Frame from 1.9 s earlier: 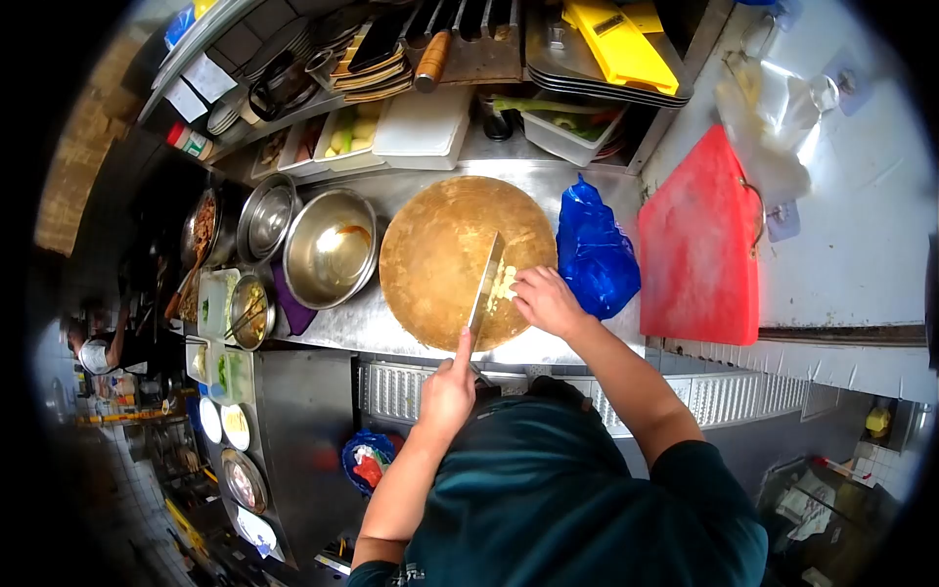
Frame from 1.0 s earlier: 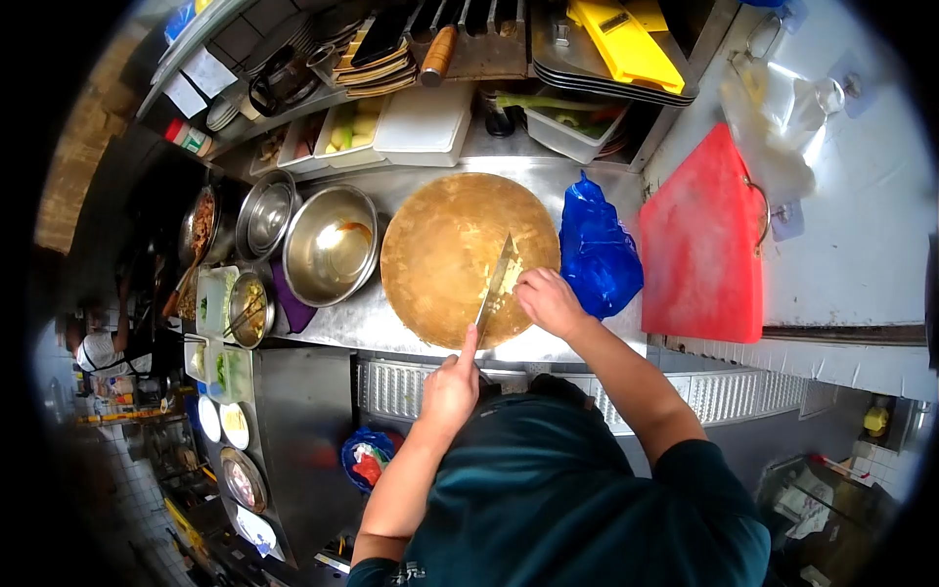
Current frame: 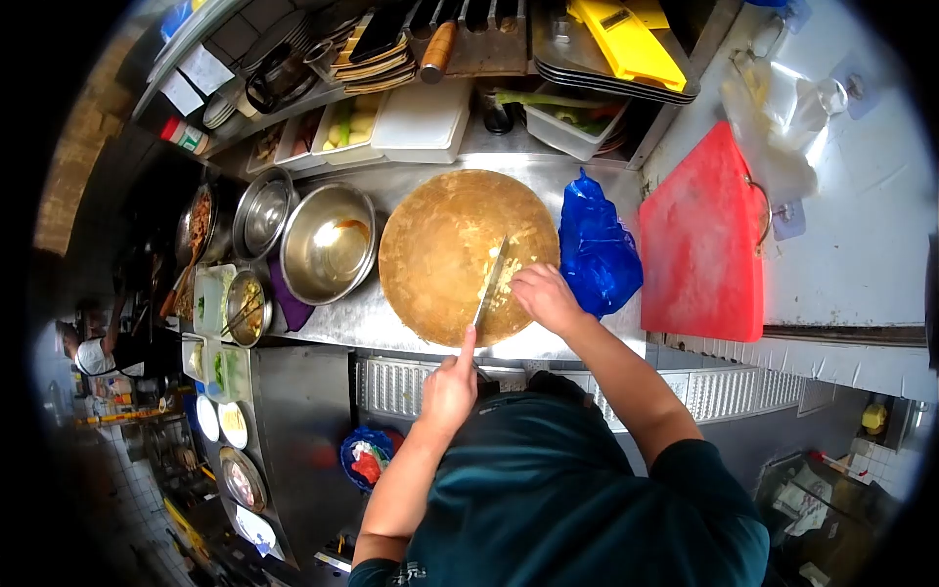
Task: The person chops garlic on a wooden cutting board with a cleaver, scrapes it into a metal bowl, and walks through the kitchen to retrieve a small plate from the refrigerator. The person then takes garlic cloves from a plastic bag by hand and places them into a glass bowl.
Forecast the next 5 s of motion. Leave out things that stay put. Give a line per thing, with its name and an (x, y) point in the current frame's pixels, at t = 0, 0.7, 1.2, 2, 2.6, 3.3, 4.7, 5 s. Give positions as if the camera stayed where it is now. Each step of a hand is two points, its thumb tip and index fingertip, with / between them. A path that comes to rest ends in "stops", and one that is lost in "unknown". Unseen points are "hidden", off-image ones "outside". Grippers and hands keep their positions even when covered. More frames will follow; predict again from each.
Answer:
cleaver with wooden handle: (490, 288) (503, 285) (489, 280) (472, 277) (297, 229) (214, 216) (472, 304) (467, 296)
large steel mixing bowl: (329, 244) (329, 244) (329, 244) (329, 244) (329, 244) (328, 261) (540, 412) (540, 412)
blue plastic bag: (597, 248) (601, 254) (602, 245) (618, 216) (625, 230) stops
left hand: (470, 370)/(470, 328) (478, 367)/(480, 325) (469, 365)/(467, 323) (457, 359)/(454, 318) (305, 313)/(283, 274) (209, 307)/(190, 270) (415, 327)/(442, 306) (408, 320)/(437, 297)
right hand: (521, 295)/(518, 291) (604, 248)/(607, 235) (585, 256)/(605, 219) (569, 211)/(584, 176) (407, 353)/(409, 356) (341, 299)/(344, 293) (528, 470)/(532, 460) (529, 470)/(531, 460)

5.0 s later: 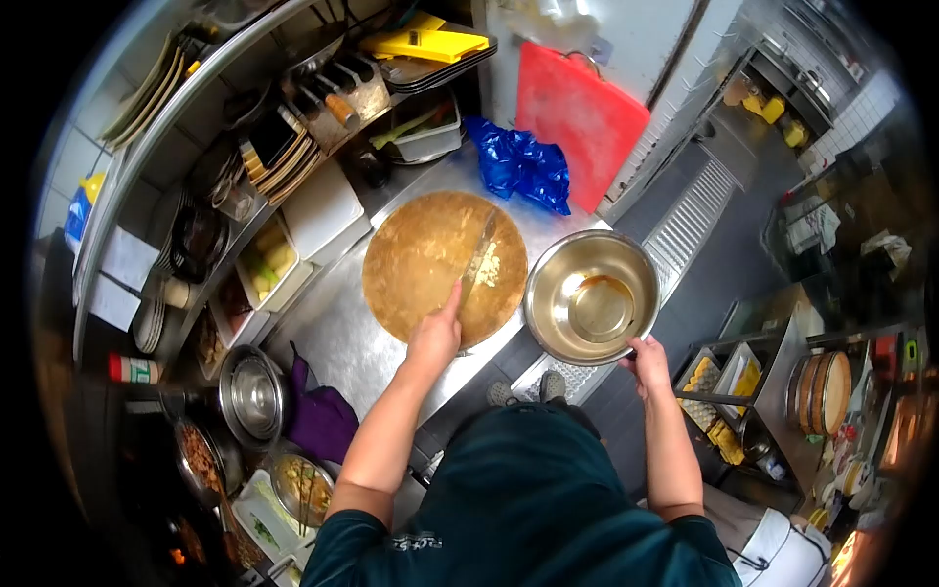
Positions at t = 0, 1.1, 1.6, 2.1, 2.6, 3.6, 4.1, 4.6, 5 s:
cleaver with wooden handle: (477, 261) (497, 252) (492, 250) (476, 257) (474, 266) (498, 263) (486, 261) (472, 271) (443, 273)
large steel mixing bowl: (593, 296) (601, 277) (597, 270) stops
left hand: (452, 322)/(457, 283) (502, 315)/(490, 275) (498, 316)/(486, 275) (483, 323)/(470, 283) (485, 337)/(469, 298) (502, 336)/(493, 297) (495, 339)/(480, 299) (484, 343)/(468, 303) (461, 345)/(445, 304)
right hand: (630, 337)/(624, 334) (648, 305)/(641, 304) (646, 290)/(638, 290) stops

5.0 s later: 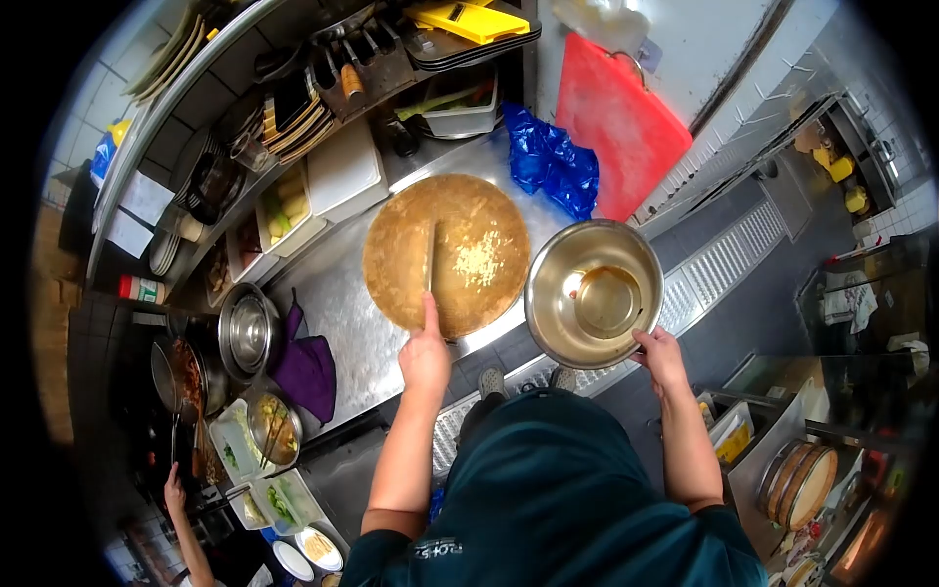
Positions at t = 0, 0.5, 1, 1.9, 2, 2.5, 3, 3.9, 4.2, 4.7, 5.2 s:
cleaver with wooden handle: (431, 264) (478, 267) (487, 265) (469, 260) (450, 261) (489, 266) (579, 304) (552, 285) (474, 294) (562, 305) (409, 277)
large steel mixing bowl: (594, 293) (596, 294) (596, 298) (596, 298) (597, 298) (602, 295) (630, 303) (662, 315) (695, 308) (686, 295) (651, 316)
chopped garlic: (477, 260) (477, 260) (477, 260) (477, 260) (477, 260) (510, 269) (626, 330) (630, 322) (659, 317) (656, 306) (636, 340)
left hand: (432, 339)/(425, 296) (474, 343)/(465, 300) (477, 342)/(475, 299) (457, 334)/(453, 295) (441, 324)/(436, 297) (475, 330)/(474, 322) (528, 353)/(545, 325) (518, 334)/(515, 344) (449, 353)/(441, 362) (550, 381)/(554, 351) (431, 343)/(424, 329)
right hand: (638, 331)/(630, 331) (636, 330)/(628, 329) (634, 331)/(627, 330) (638, 328)/(629, 327) (636, 328)/(627, 327) (636, 322)/(628, 322) (663, 338)/(653, 336) (679, 359)/(669, 353) (692, 359)/(685, 353) (671, 352)/(669, 344) (647, 365)/(642, 358)

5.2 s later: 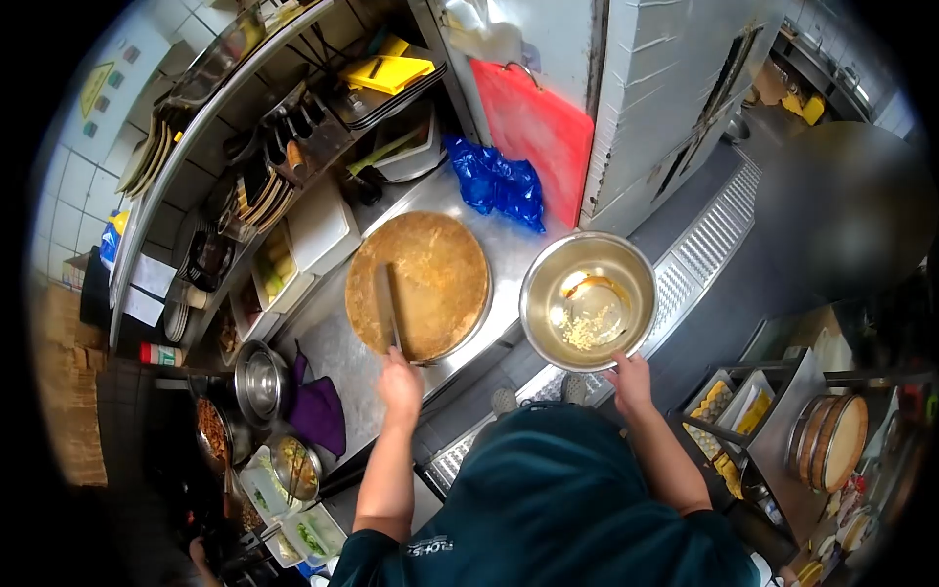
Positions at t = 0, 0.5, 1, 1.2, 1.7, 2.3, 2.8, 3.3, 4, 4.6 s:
cleaver with wooden handle: (387, 311) (424, 274) (391, 274) stops
large steel mixing bowl: (588, 301) (577, 293) (476, 311) (364, 431) outside outside outside outside hidden hidden
chopped garlic: (585, 327) (576, 320) (481, 334) (382, 448) outside outside outside outside hidden hidden
left hand: (407, 365)/(398, 353) (425, 338)/(416, 311) (487, 403)/(484, 388) (432, 473)/(428, 458) outside outside outside (387, 581)/(394, 577) (425, 492)/(432, 486) (610, 344)/(614, 344)
right hand: (615, 351)/(611, 345) (612, 340)/(607, 339) (560, 350)/(551, 342) (479, 416)/(472, 412) (436, 490)/(449, 497) (425, 509)/(442, 515) (434, 504)/(446, 509) (488, 492)/(498, 482) (585, 449)/(599, 455) (694, 413)/(686, 418)

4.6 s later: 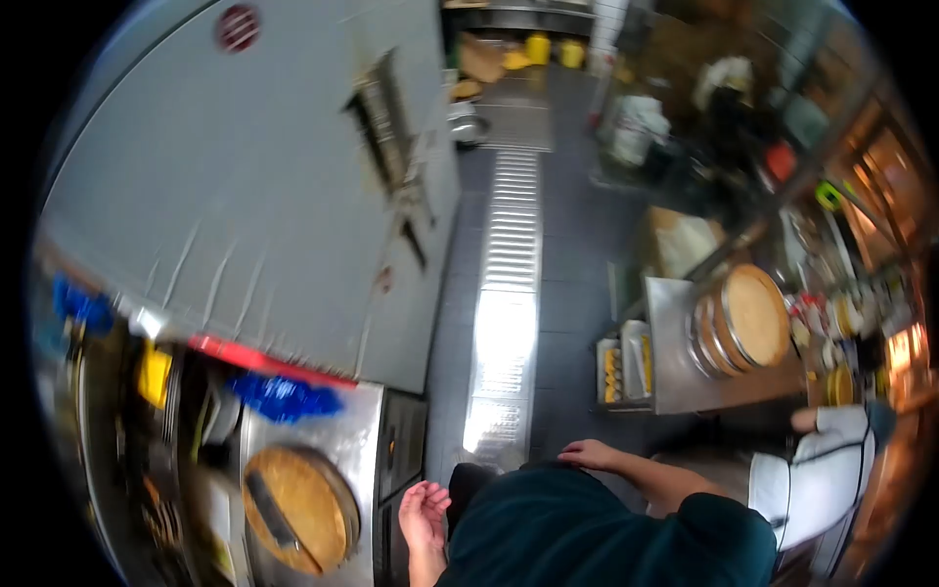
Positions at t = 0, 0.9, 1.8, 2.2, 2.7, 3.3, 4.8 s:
left hand: (419, 489)/(425, 484) (491, 216)/(492, 220) (537, 143)/(530, 144) (611, 96)/(609, 97) (671, 129)/(669, 131) (775, 127)/(770, 130) (774, 126)/(771, 129)
right hand: (559, 456)/(563, 456) (575, 339)/(584, 344) (637, 144)/(643, 151) (651, 127)/(657, 138) (718, 148)/(722, 159) (756, 171)/(761, 182) (794, 204)/(785, 207)

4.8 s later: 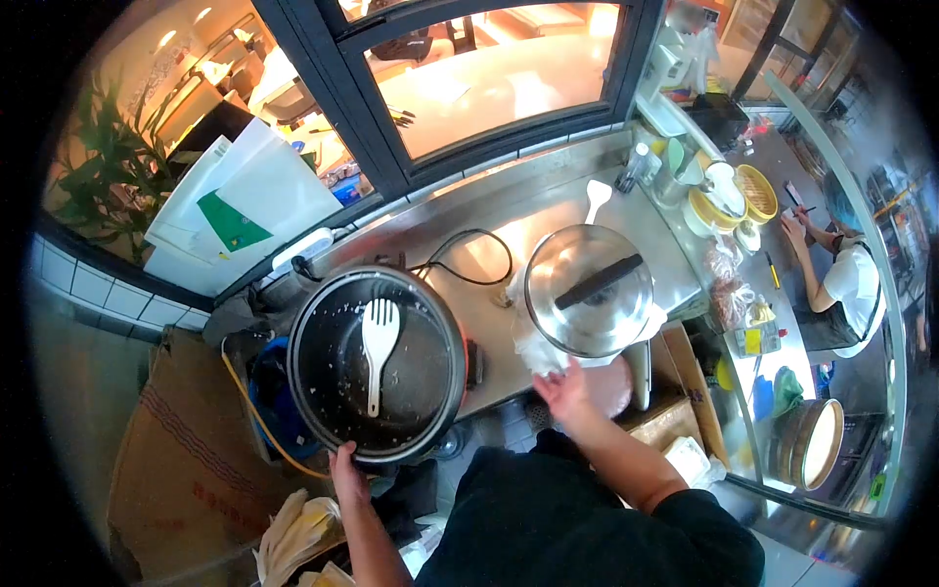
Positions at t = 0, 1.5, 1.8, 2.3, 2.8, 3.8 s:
orange rice cooker: (381, 362) (466, 288) stops
left hand: (350, 444)/(342, 431) (505, 499)/(498, 477) (516, 522)/(512, 502) (482, 425)/(470, 411) (452, 352)/(443, 345) (485, 491)/(485, 486)
right hand: (570, 356)/(557, 362) (564, 536)/(576, 532) (558, 560)/(566, 546) (548, 508)/(555, 501) (532, 495)/(536, 489) (479, 361)/(471, 357)

